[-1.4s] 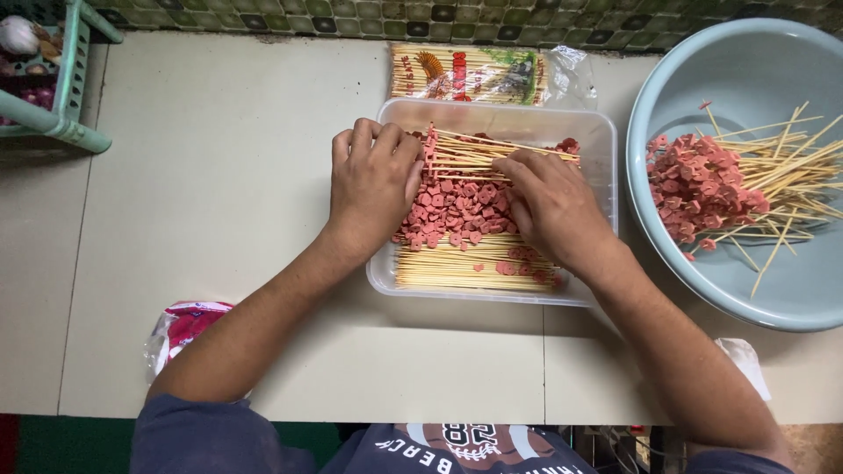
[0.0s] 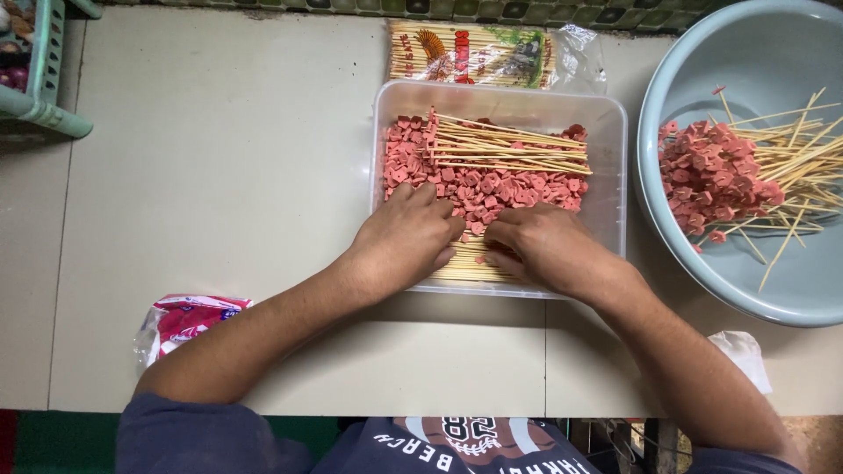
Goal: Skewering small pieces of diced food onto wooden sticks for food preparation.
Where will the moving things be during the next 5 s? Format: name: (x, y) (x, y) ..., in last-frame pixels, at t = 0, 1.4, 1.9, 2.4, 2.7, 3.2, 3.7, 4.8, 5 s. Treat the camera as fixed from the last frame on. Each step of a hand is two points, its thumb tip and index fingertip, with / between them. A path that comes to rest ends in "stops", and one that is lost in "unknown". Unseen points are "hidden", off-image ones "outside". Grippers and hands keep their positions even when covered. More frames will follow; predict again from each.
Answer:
thin wooden skewer: hidden (544, 188) (570, 212) (569, 218) (569, 218) (561, 212) stops
left hand: (447, 252)/(449, 234) (457, 190)/(456, 183) (457, 225)/(457, 202) (448, 232)/(462, 228) (445, 231)/(461, 227) (468, 201)/(478, 183) (475, 209)/(477, 182) (469, 205)/(470, 187) (468, 211)/(467, 196)
right hand: (495, 258)/(491, 243) (525, 191)/(521, 182) (520, 199)/(511, 190) (512, 206)/(504, 196) (512, 208)/(504, 198) (520, 199)/(512, 192) (511, 205)/(503, 201) (508, 210)/(498, 205) (505, 209)/(497, 204)

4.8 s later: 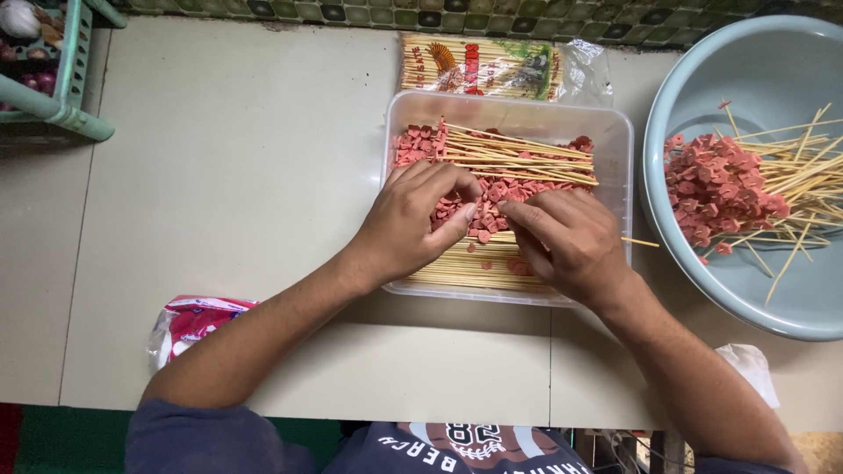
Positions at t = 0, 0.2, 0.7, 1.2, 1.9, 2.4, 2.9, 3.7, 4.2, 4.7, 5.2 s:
thin wooden skewer: (560, 224) (562, 222) (563, 213) (554, 205) (527, 180) (521, 168) (517, 173) stops
small pink diced sausage piece: (477, 201) (477, 207) (473, 206) (469, 201) (447, 166) (437, 153) hidden hidden hidden hidden hidden
left hand: (477, 212)/(479, 195) (476, 218)/(475, 203) (474, 214)/(468, 206) (470, 207)/(465, 201) (440, 163)/(443, 160) (427, 149)/(425, 143) (422, 150)/(421, 149) (440, 169)/(442, 151) (454, 259)/(458, 236) (443, 261)/(445, 244) (443, 253)/(441, 244)
right hand: (516, 218)/(506, 212) (512, 216)/(505, 211) (516, 213)/(508, 205) (517, 207)/(509, 198) (534, 194)/(528, 184) (537, 160)/(526, 156) (534, 174)/(516, 155) (538, 181)/(531, 164) (496, 256)/(492, 242) (496, 266)/(492, 251) (498, 268)/(495, 253)

